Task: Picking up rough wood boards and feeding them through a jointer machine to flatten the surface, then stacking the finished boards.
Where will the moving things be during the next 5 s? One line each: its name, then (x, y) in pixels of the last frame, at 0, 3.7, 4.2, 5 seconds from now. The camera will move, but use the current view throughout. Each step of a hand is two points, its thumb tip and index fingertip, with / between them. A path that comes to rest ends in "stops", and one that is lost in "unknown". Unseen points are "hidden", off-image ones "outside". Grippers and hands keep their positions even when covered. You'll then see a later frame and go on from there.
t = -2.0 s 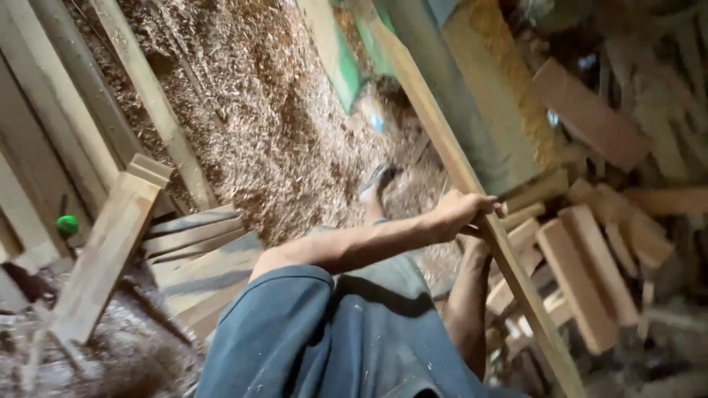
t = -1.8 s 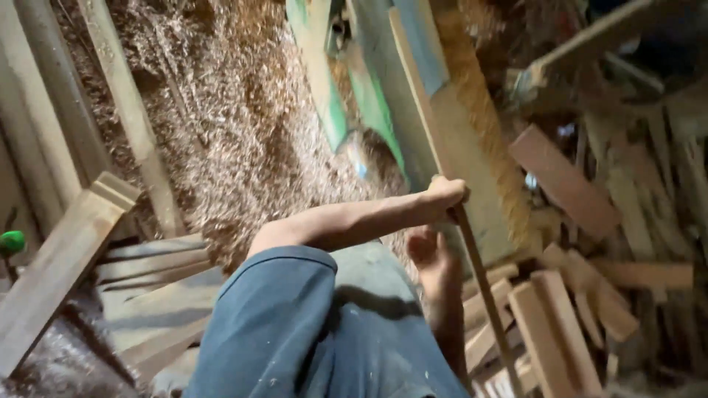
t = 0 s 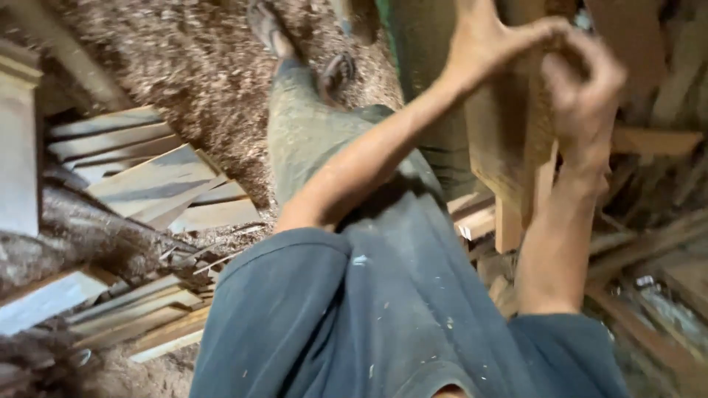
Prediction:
tan wooden board: (503, 77) outside outside outside
left hand: (559, 24)/outside outside outside outside
right hand: (549, 59)/(555, 28) outside outside (514, 1)/(547, 4)

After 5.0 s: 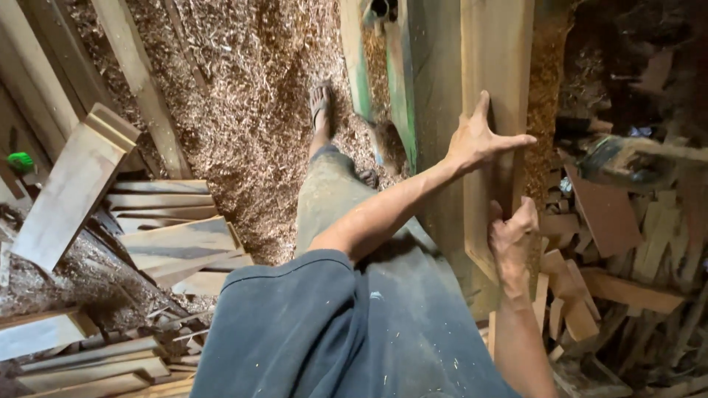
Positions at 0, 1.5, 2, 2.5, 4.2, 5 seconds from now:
tan wooden board: (494, 111) hidden outside (487, 133) (493, 16) outside
left hand: (537, 143)/(485, 92) (271, 197)/(264, 197) (382, 8)/outside (531, 144)/(474, 101) (275, 161)/(255, 169) (261, 171)/(253, 181)

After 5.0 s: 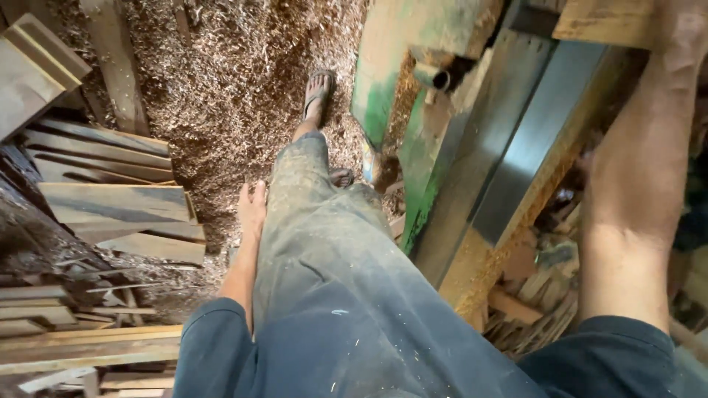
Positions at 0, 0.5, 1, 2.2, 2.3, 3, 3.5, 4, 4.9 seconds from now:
tan wooden board: (590, 47) outside (317, 142) (159, 281) (154, 285) (60, 333) (8, 340) outside outside
left hand: (262, 180)/(246, 182) (353, 146)/(372, 139) (287, 230)/(270, 210) outside/(153, 390) outside/(141, 389) outside outside (12, 376)/(17, 373) outside

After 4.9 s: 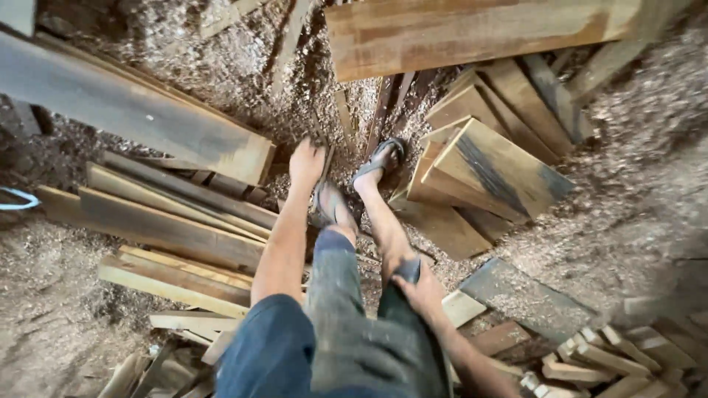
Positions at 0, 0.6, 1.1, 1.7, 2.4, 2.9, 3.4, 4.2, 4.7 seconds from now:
pale greenish wooden board: (481, 30) (481, 30) (498, 138) (417, 324) outside outside outside outside outside
left hand: (324, 148)/(311, 140) (336, 102)/(337, 96) (414, 245)/(403, 248) (397, 293)/(396, 278) outside outside outside outside outside
right hand: (391, 275)/(421, 255) (387, 244)/(404, 232) (489, 172)/(500, 172) outside outside outside outside outside outside

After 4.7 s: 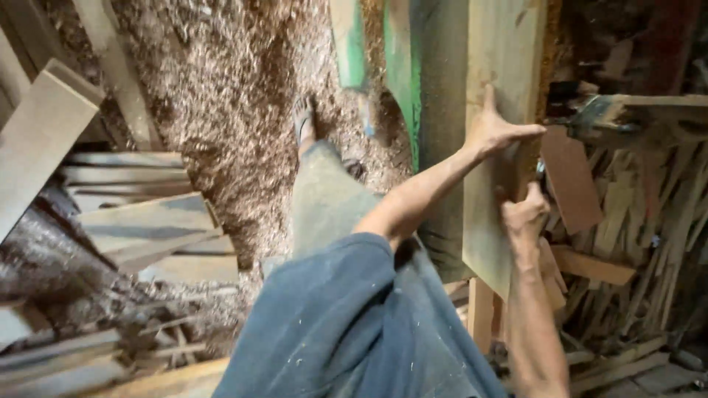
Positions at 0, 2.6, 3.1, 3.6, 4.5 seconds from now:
pale greenish wooden board: (501, 127) hidden hidden hidden (497, 100)
left hand: (544, 135)/(489, 83) (272, 154)/(267, 147) (253, 143)/(253, 145) outside (547, 119)/(488, 77)

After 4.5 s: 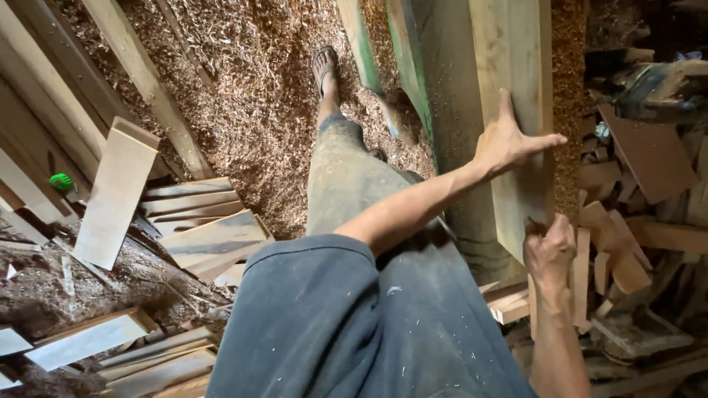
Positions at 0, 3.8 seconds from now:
pale greenish wooden board: (514, 105) outside
left hand: (565, 134)/(499, 85) (298, 50)/(292, 34)
right hand: (535, 218)/(549, 224) outside

